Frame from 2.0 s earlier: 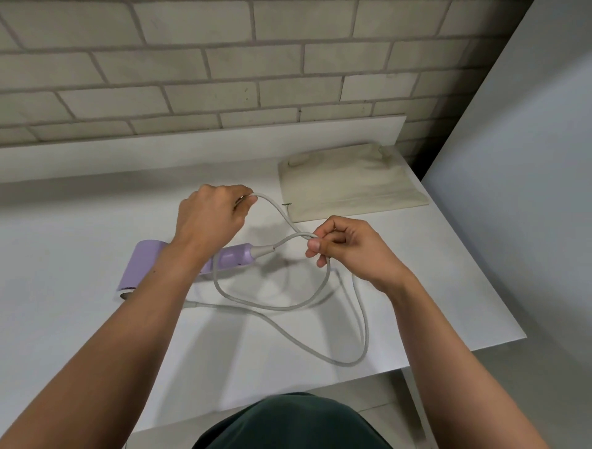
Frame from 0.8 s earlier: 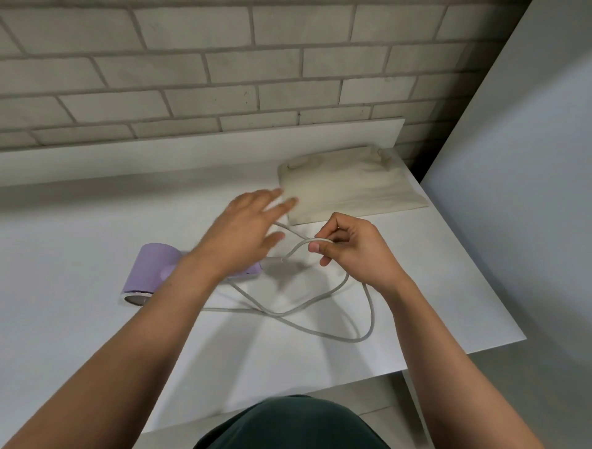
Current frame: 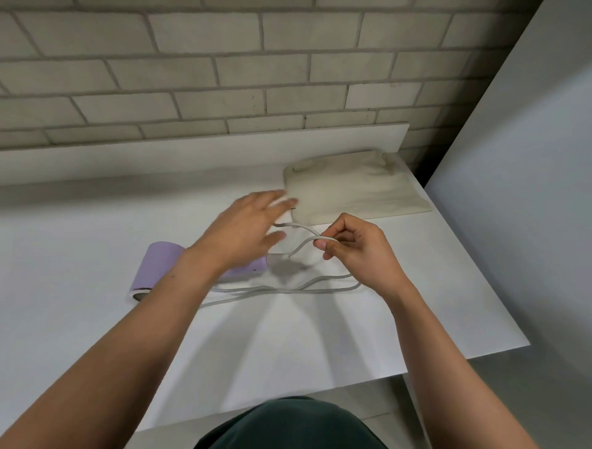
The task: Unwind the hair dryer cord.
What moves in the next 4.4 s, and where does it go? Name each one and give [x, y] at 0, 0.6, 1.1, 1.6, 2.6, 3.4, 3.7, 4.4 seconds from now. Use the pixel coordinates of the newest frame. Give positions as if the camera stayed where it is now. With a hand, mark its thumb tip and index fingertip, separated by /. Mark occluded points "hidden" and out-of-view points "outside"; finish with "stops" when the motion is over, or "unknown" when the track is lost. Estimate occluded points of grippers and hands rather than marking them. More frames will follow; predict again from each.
purple hair dryer: [168, 262] [214, 266] [178, 257] [233, 260] [221, 269] [216, 277] [224, 278] [224, 278]
gray hair dryer cord with plug: [301, 287] [299, 279] [292, 276] [300, 281] [319, 325] [252, 358] stops
left hand: [284, 231]/[295, 198] [269, 181]/[274, 188] [316, 206]/[308, 209] [292, 180]/[292, 178] [301, 194]/[311, 153] [268, 138]/[259, 150] [289, 147]/[281, 161] [328, 160]/[320, 168]
right hand: [319, 242]/[328, 244] [319, 236]/[328, 237] [321, 230]/[334, 232] [324, 229]/[338, 232] [327, 242]/[338, 244] [338, 238]/[344, 246] [342, 248]/[345, 240] [328, 192]/[331, 163]

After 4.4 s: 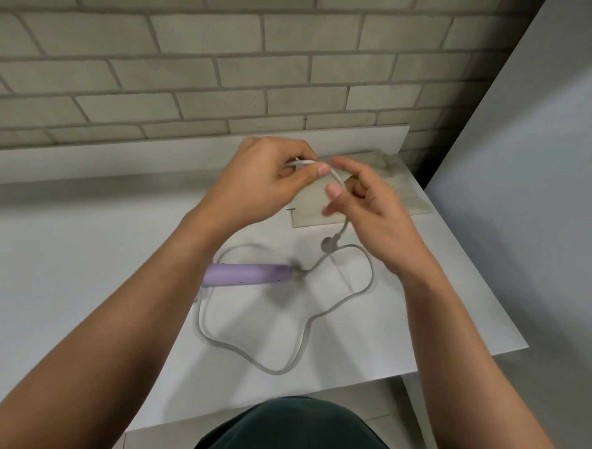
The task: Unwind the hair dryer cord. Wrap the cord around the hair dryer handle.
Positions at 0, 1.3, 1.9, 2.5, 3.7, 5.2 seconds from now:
purple hair dryer: [220, 275] [220, 275] [220, 275] [220, 275] [220, 275] [196, 280]
gray hair dryer cord with plug: [250, 358] [269, 242] [307, 197] [342, 187] [410, 240] [369, 223]
left hand: [325, 161]/[319, 169] [322, 133]/[332, 134] [296, 223]/[307, 229] [260, 217]/[279, 207] [354, 321]/[362, 321] [217, 300]/[233, 278]
right hand: [326, 193]/[329, 164] [295, 226]/[297, 242] [350, 147]/[341, 155] [425, 220]/[429, 232] [466, 187]/[452, 226] [323, 273]/[310, 273]

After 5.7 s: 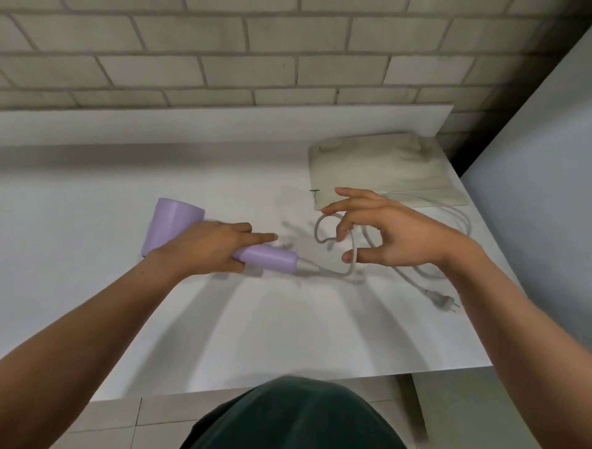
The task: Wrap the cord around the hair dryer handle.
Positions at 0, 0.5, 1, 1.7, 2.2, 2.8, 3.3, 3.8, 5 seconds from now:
purple hair dryer: [208, 243] [225, 221] [226, 211] [202, 193] [211, 200] [220, 196] [220, 176] [195, 203] [229, 199]
gray hair dryer cord with plug: [370, 239] [385, 247] [391, 243] [380, 200] [369, 237] [373, 238] [371, 235] [376, 205] [371, 242]
left hand: [244, 261]/[276, 235] [298, 257]/[297, 202] [302, 236]/[309, 210] [283, 204]/[291, 170] [291, 219]/[279, 192] [307, 220]/[335, 172] [305, 196]/[322, 157] [278, 201]/[278, 188] [307, 227]/[301, 189]
right hand: [343, 258]/[340, 241] [344, 219]/[317, 183] [342, 180]/[326, 180] [312, 231]/[321, 224] [309, 200]/[315, 196] [327, 186]/[336, 180] [338, 200]/[331, 197] [306, 240]/[297, 233] [326, 212]/[321, 208]

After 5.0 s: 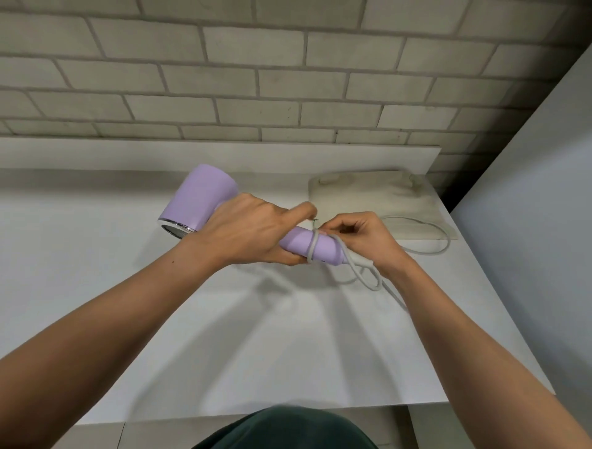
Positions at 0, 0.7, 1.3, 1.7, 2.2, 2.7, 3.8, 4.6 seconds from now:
purple hair dryer: [245, 222] [222, 222] [231, 234] [242, 239] [249, 236] [242, 214] [243, 233] [248, 213]
gray hair dryer cord with plug: [365, 268] [369, 231] [365, 267] [360, 253] [358, 260] [362, 245] [305, 246] [331, 203]
left hand: [306, 252]/[302, 217] [297, 236]/[291, 213] [301, 256]/[302, 231] [307, 281]/[280, 252] [310, 283]/[291, 229] [275, 216]/[293, 202] [309, 273]/[315, 184] [304, 241]/[299, 167]
right hand: [324, 239]/[320, 235] [310, 265]/[299, 258] [314, 219]/[307, 222] [314, 234]/[327, 229] [311, 234]/[317, 231] [308, 271]/[293, 251] [315, 254]/[313, 238] [320, 257]/[320, 226]

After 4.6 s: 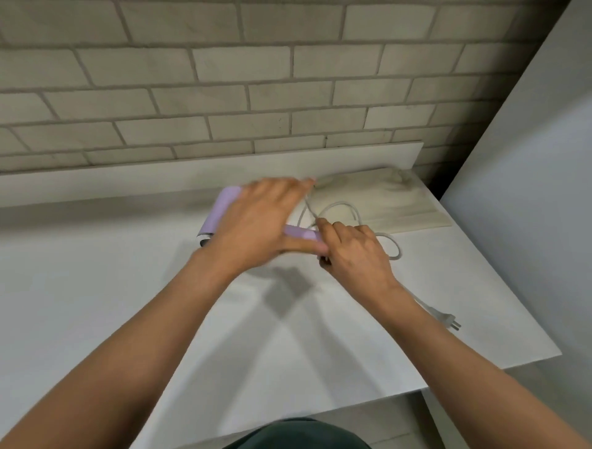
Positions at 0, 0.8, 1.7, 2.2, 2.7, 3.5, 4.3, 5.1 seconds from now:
purple hair dryer: [259, 225] [293, 255] [328, 249] [278, 206] [312, 237] [303, 242] [293, 194] [292, 226]
gray hair dryer cord with plug: [338, 206] [352, 266] [382, 255] [369, 248] [367, 256] [346, 259] [336, 188] [352, 228]
left hand: [326, 243]/[308, 175] [275, 238]/[271, 244] [302, 239]/[288, 239] [258, 195]/[239, 197] [292, 221]/[279, 206] [288, 235]/[270, 198] [270, 190]/[253, 189] [272, 215]/[254, 204]
right hand: [334, 257]/[330, 228] [333, 290]/[358, 274] [373, 249]/[361, 248] [378, 262]/[361, 261] [386, 181]/[381, 176] [357, 192]/[380, 180] [336, 251]/[320, 241] [376, 168]/[368, 171]

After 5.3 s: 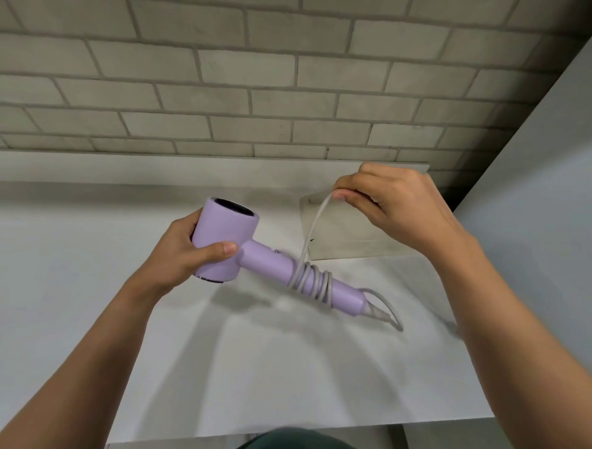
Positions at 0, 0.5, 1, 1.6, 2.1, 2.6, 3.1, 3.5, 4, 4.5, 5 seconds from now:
purple hair dryer: [265, 261] [261, 216] [248, 214] [269, 262] [280, 265] [266, 204] [275, 240] [282, 270] [288, 261] [273, 211] [287, 246]
gray hair dryer cord with plug: [313, 280] [321, 221] [290, 213] [310, 279] [327, 286] [309, 198] [313, 248] [324, 289] [339, 283] [321, 209] [315, 257]
left hand: [231, 244]/[231, 224] [222, 208]/[223, 199] [228, 203]/[207, 200] [250, 247]/[239, 224] [244, 251]/[250, 234] [243, 197]/[230, 193] [259, 229]/[238, 216] [256, 257]/[256, 226] [253, 247]/[259, 218] [243, 206]/[232, 198] [276, 236]/[255, 213]
right hand: [341, 186]/[339, 186] [306, 249]/[301, 243] [312, 276]/[310, 275] [343, 202]/[339, 200] [339, 221]/[328, 211] [309, 271]/[296, 264] [340, 245]/[338, 245] [344, 195]/[338, 190] [320, 233]/[306, 223] [311, 281]/[302, 267] [345, 261]/[348, 265]

